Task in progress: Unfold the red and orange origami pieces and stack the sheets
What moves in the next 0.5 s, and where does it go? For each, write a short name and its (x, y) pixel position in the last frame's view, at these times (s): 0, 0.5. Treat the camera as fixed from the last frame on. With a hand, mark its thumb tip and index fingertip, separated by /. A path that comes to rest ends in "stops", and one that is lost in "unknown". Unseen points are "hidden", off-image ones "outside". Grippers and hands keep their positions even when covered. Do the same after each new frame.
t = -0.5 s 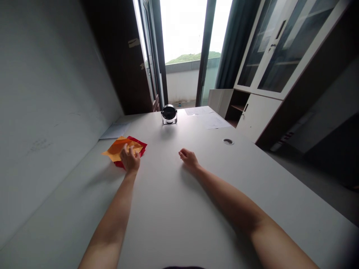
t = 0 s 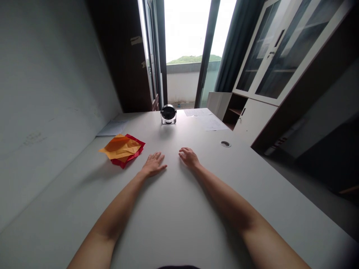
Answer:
right hand: (180, 154)/(179, 152) (178, 164)/(176, 156)

